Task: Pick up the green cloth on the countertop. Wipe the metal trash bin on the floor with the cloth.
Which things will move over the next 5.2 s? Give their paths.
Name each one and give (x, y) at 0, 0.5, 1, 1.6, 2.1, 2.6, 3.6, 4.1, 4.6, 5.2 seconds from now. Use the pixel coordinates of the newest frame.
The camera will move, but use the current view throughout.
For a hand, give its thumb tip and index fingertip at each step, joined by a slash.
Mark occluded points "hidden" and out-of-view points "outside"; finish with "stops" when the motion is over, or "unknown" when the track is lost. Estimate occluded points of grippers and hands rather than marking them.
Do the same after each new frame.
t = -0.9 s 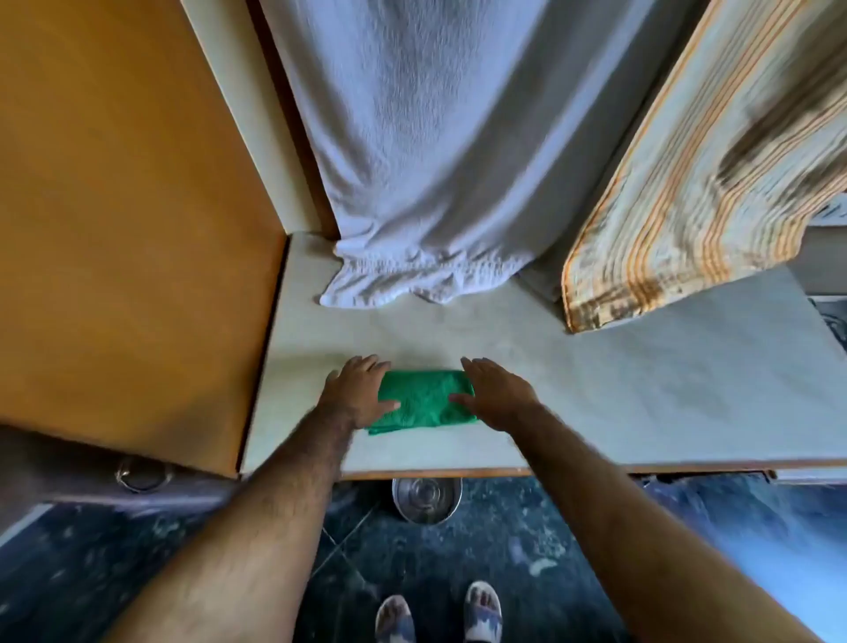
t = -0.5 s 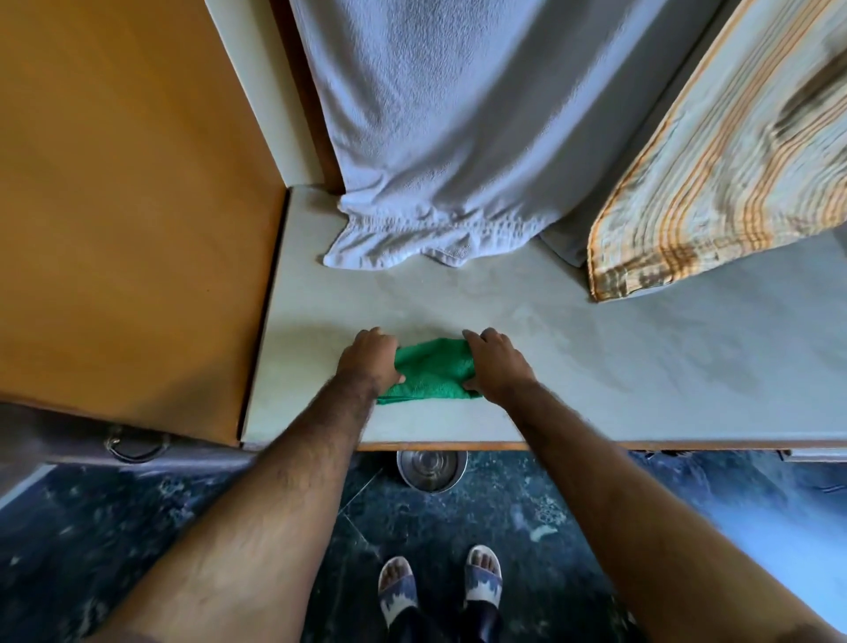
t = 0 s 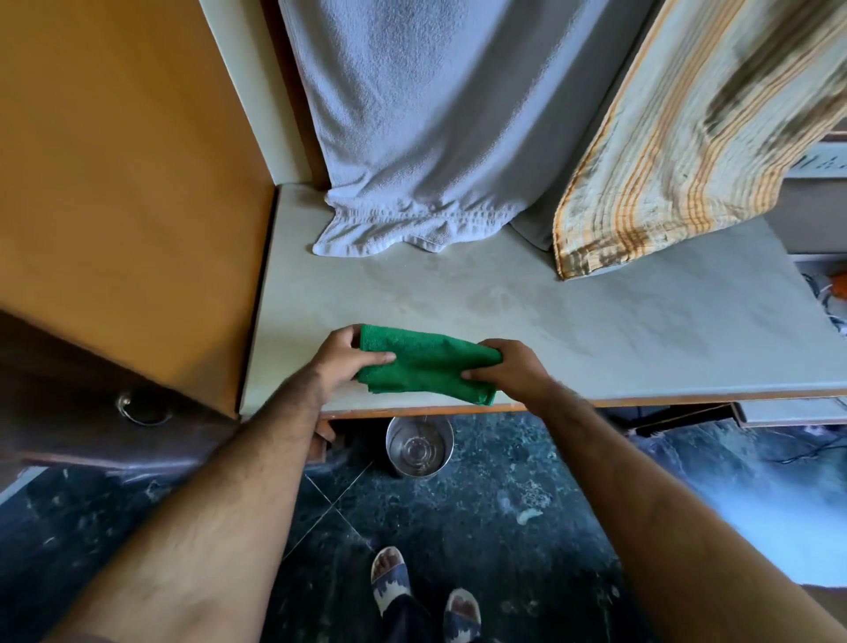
green cloth: (427, 363) (436, 484) (384, 507) (362, 479) (377, 470) (387, 480) (403, 489) (394, 460) (388, 466) (387, 483)
perforated metal trash bin: (420, 445) (420, 445) (420, 445) (420, 445) (411, 475) (413, 477) (426, 487) (406, 476) (409, 479) (418, 486)
left hand: (393, 361)/(385, 340) (407, 473)/(396, 454) (381, 478)/(395, 491) (360, 466)/(368, 466) (376, 454)/(379, 455) (383, 461)/(386, 464) (398, 468)/(399, 470) (397, 457)/(390, 446) (385, 452)/(385, 453) (385, 462)/(384, 466)
right hand: (464, 380)/(472, 366) (467, 491)/(463, 475) (393, 528)/(381, 513) (415, 487)/(420, 471) (413, 476)/(417, 469) (420, 480)/(423, 467) (426, 465)/(430, 462) (423, 479)/(428, 480) (411, 465)/(425, 466) (426, 469)/(431, 462)

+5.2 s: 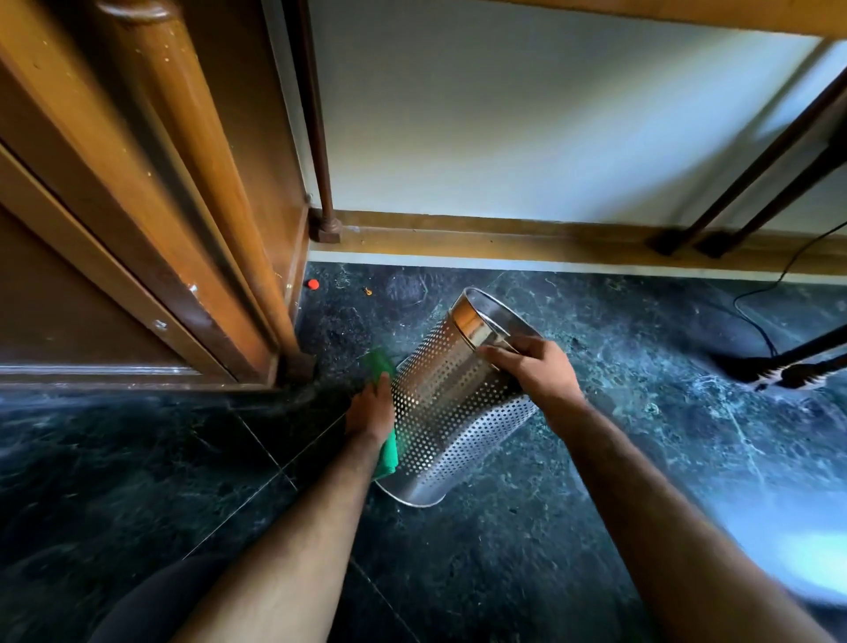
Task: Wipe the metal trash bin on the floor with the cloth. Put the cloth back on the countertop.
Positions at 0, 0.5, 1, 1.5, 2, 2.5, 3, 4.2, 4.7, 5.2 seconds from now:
green cloth: (385, 414) (419, 347) (441, 327) (405, 406) (440, 338) (374, 372) (389, 368) (724, 20) hidden outside
perforated metal trash bin: (455, 400) (441, 380) (456, 399) (468, 412) (460, 377) (466, 356) stops
left hand: (384, 373)/(381, 390) (420, 320)/(416, 330) (449, 297)/(445, 319) (409, 372)/(407, 393) (445, 311)/(437, 313) (365, 335)/(373, 338) (374, 329)/(381, 332) (592, 61)/(523, 69) unknown
right hand: (479, 354)/(484, 351) (495, 384)/(495, 373) (467, 355)/(493, 355) (485, 345)/(509, 347) (470, 359)/(495, 359) (454, 390)/(456, 367) (452, 414)/(461, 401) outside unknown

